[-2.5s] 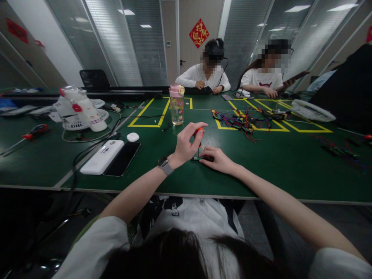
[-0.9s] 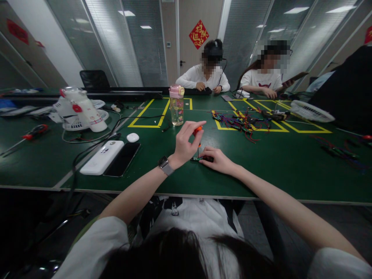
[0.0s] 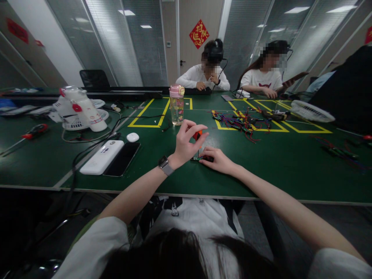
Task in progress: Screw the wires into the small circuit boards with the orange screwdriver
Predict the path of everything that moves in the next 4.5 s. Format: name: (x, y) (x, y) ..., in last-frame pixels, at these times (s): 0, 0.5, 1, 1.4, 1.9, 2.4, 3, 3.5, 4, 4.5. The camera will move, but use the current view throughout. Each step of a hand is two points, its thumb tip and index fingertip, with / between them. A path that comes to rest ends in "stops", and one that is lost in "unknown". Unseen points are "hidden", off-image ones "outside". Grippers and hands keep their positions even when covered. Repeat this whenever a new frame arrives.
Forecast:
left hand: (207, 133)/(207, 129) (201, 130)/(207, 124) (204, 131)/(206, 127) (198, 130)/(206, 125) (206, 133)/(206, 128) (201, 131)/(206, 124) (200, 131)/(206, 126) (202, 132)/(206, 126) (202, 131)/(206, 124) (198, 130)/(206, 123)

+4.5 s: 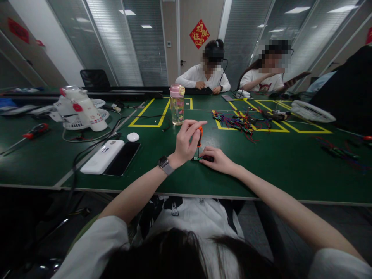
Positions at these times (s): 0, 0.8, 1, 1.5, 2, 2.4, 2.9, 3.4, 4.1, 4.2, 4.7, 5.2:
left hand: (199, 130)/(206, 123) (201, 131)/(206, 125) (201, 131)/(207, 122) (202, 131)/(206, 124) (206, 133)/(206, 126) (199, 130)/(207, 123) (204, 132)/(206, 129) (202, 132)/(207, 123) (200, 132)/(206, 125) stops

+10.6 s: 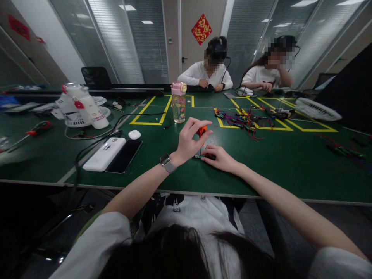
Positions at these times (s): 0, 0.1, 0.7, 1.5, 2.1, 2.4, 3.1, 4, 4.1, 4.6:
left hand: (211, 131)/(211, 124) (208, 131)/(212, 123) (205, 129)/(210, 121) (207, 129)/(209, 121) (208, 129)/(209, 121) (204, 127)/(208, 118) (207, 129)/(209, 123) (199, 128)/(207, 120) stops

